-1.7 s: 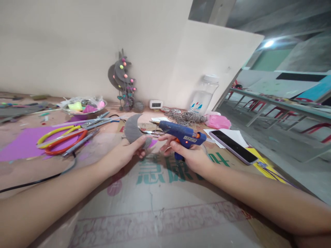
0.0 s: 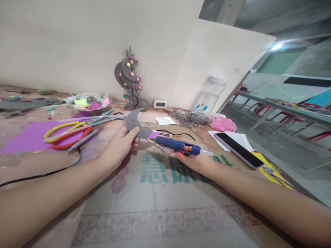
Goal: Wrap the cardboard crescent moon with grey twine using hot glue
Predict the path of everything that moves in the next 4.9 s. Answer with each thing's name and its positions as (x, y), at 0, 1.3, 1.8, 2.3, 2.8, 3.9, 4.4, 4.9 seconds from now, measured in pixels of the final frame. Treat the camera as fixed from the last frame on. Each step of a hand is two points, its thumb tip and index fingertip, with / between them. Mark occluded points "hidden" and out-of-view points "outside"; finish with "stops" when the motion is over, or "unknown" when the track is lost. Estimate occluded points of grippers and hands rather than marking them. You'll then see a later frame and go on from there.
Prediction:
blue hot glue gun: (177, 145) (176, 145) (176, 145) (177, 142) (178, 140) (183, 108) (176, 115) (177, 115)
left hand: (142, 128)/(138, 136) (143, 130)/(138, 138) (143, 129)/(138, 138) (143, 129)/(138, 139) (143, 129)/(138, 138) (146, 129)/(141, 136) (146, 130)/(141, 135) (147, 132)/(145, 131)
right hand: (170, 152)/(175, 153) (169, 153)/(169, 148) (169, 152)/(168, 147) (171, 149)/(170, 145) (171, 147)/(175, 145) (178, 113)/(180, 116) (183, 119)/(185, 117) (152, 163)/(156, 159)

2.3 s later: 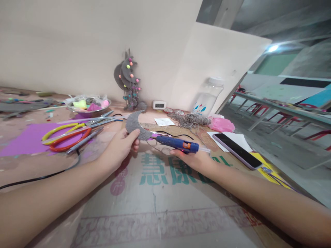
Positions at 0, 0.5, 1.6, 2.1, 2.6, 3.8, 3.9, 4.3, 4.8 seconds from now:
twine-wrapped cardboard crescent moon: (133, 124) (133, 124) (137, 125) (135, 126) (137, 127) (148, 136) (149, 135) (150, 136) (151, 137)
blue hot glue gun: (176, 143) (177, 141) (181, 109) (175, 116) stops
strand of grey twine: (162, 149) (162, 149) (162, 149) (162, 149) hidden (169, 149) (169, 148) (169, 147) (168, 137)
left hand: (142, 131)/(137, 140) (142, 130)/(137, 139) (145, 130)/(140, 138) (145, 131)/(140, 137) (146, 133)/(144, 132) (158, 154)/(149, 147) (159, 154)/(150, 147) (160, 155)/(150, 148) (155, 150)/(149, 145)
right hand: (170, 150)/(169, 146) (170, 148)/(174, 146) (177, 114)/(178, 117) (182, 120)/(184, 118) (152, 164)/(155, 160) (168, 145)/(167, 150) (169, 145)/(167, 150) (169, 148)/(168, 153) (174, 137)/(166, 131)

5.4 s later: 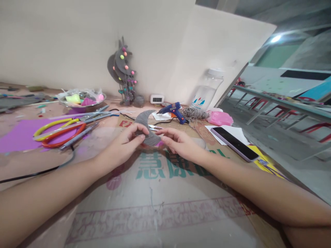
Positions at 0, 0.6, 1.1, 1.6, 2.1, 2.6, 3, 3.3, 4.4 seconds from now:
twine-wrapped cardboard crescent moon: (144, 124) (145, 134) (144, 132) (142, 132) (141, 131) (137, 127) (133, 124) (135, 126) (133, 125)
strand of grey twine: (159, 136) (160, 144) (165, 136) (171, 137) (174, 141) (175, 142) (182, 138) (195, 129) (147, 143)
left hand: (146, 136)/(148, 134) (140, 138)/(143, 136) (140, 137)/(142, 131) (138, 135)/(140, 129) (137, 134)/(139, 129) (132, 131)/(134, 125) (128, 128)/(129, 122) (130, 129)/(131, 123) (127, 128)/(129, 122)
right hand: (160, 138)/(155, 135) (159, 144)/(161, 145) (166, 133)/(165, 130) (179, 122)/(182, 122) (203, 104)/(206, 103) (182, 151)/(184, 145) (192, 136)/(192, 139) (211, 119)/(208, 120) (163, 154)/(149, 146)

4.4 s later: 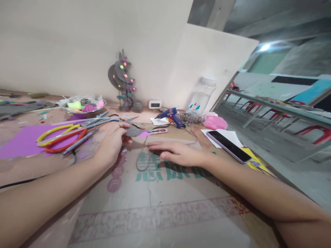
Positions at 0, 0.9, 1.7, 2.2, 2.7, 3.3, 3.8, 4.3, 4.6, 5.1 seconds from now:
twine-wrapped cardboard crescent moon: (132, 130) (132, 130) (128, 126) (131, 127) (143, 135) (144, 137) (145, 138) (147, 136) (143, 137) (144, 138)
strand of grey twine: (146, 146) (145, 156) (178, 137) (178, 137) (155, 138) (156, 140) (156, 141) (155, 141) (153, 140) (156, 139)
left hand: (127, 133)/(129, 127) (127, 132)/(129, 126) (123, 128)/(124, 122) (124, 129)/(127, 124) (136, 138)/(141, 134) (153, 152)/(151, 135) (153, 149)/(151, 136) (148, 139)/(150, 136) (142, 132)/(144, 140) (142, 133)/(144, 140)
right hand: (161, 157)/(148, 149) (186, 168)/(172, 174) (140, 174)/(132, 149) (147, 170)/(139, 173) (158, 139)/(151, 134) (154, 145)/(149, 138) (154, 147)/(149, 141) (155, 148)/(149, 141) (157, 139)/(153, 138) (161, 135)/(159, 139)

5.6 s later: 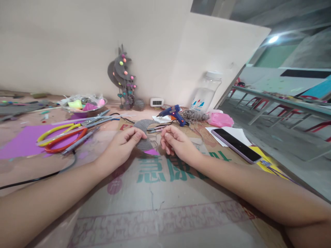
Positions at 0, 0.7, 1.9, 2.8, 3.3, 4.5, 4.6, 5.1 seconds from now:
strand of grey twine: (159, 138) (157, 138) (154, 140) (153, 142) (154, 143) (154, 144) (154, 144) (155, 137)
left hand: (143, 132)/(145, 140) (143, 133)/(146, 140) (143, 131)/(145, 139) (144, 132)/(146, 139) (144, 132)/(145, 140) (146, 136)/(146, 125) (146, 134)/(141, 119) (149, 135)/(149, 129)
right hand: (164, 133)/(163, 135) (161, 139)/(158, 134) (158, 142)/(153, 136) (153, 153)/(151, 143) (153, 151)/(154, 152) (155, 149)/(155, 150) (155, 149)/(156, 150) (160, 136)/(156, 137)

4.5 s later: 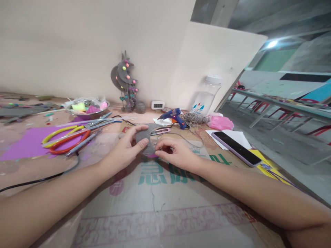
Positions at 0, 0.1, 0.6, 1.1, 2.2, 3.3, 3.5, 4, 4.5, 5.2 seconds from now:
twine-wrapped cardboard crescent moon: (145, 138) (145, 137) (146, 137) (152, 143) (141, 139) (142, 130) (141, 131) (141, 130) (138, 126) (137, 125)
strand of grey twine: (155, 147) (155, 146) (156, 140) (159, 145) (156, 144) (158, 141) (159, 143) (159, 141) (159, 139) (166, 143)
left hand: (148, 139)/(147, 128) (147, 137)/(143, 122) (150, 138)/(150, 131) (152, 145)/(154, 145) (142, 134)/(145, 131) (151, 141)/(151, 136) (152, 141)/(151, 136) (151, 141)/(150, 136) (148, 138)/(147, 133) (148, 135)/(147, 129)
right hand: (156, 152)/(156, 153) (156, 152)/(157, 153) (161, 139)/(157, 139) (159, 143)/(159, 148) (159, 146)/(154, 144) (158, 143)/(154, 142) (156, 147)/(155, 145) (159, 142)/(157, 143) (162, 140)/(160, 140) (185, 119)/(185, 120)

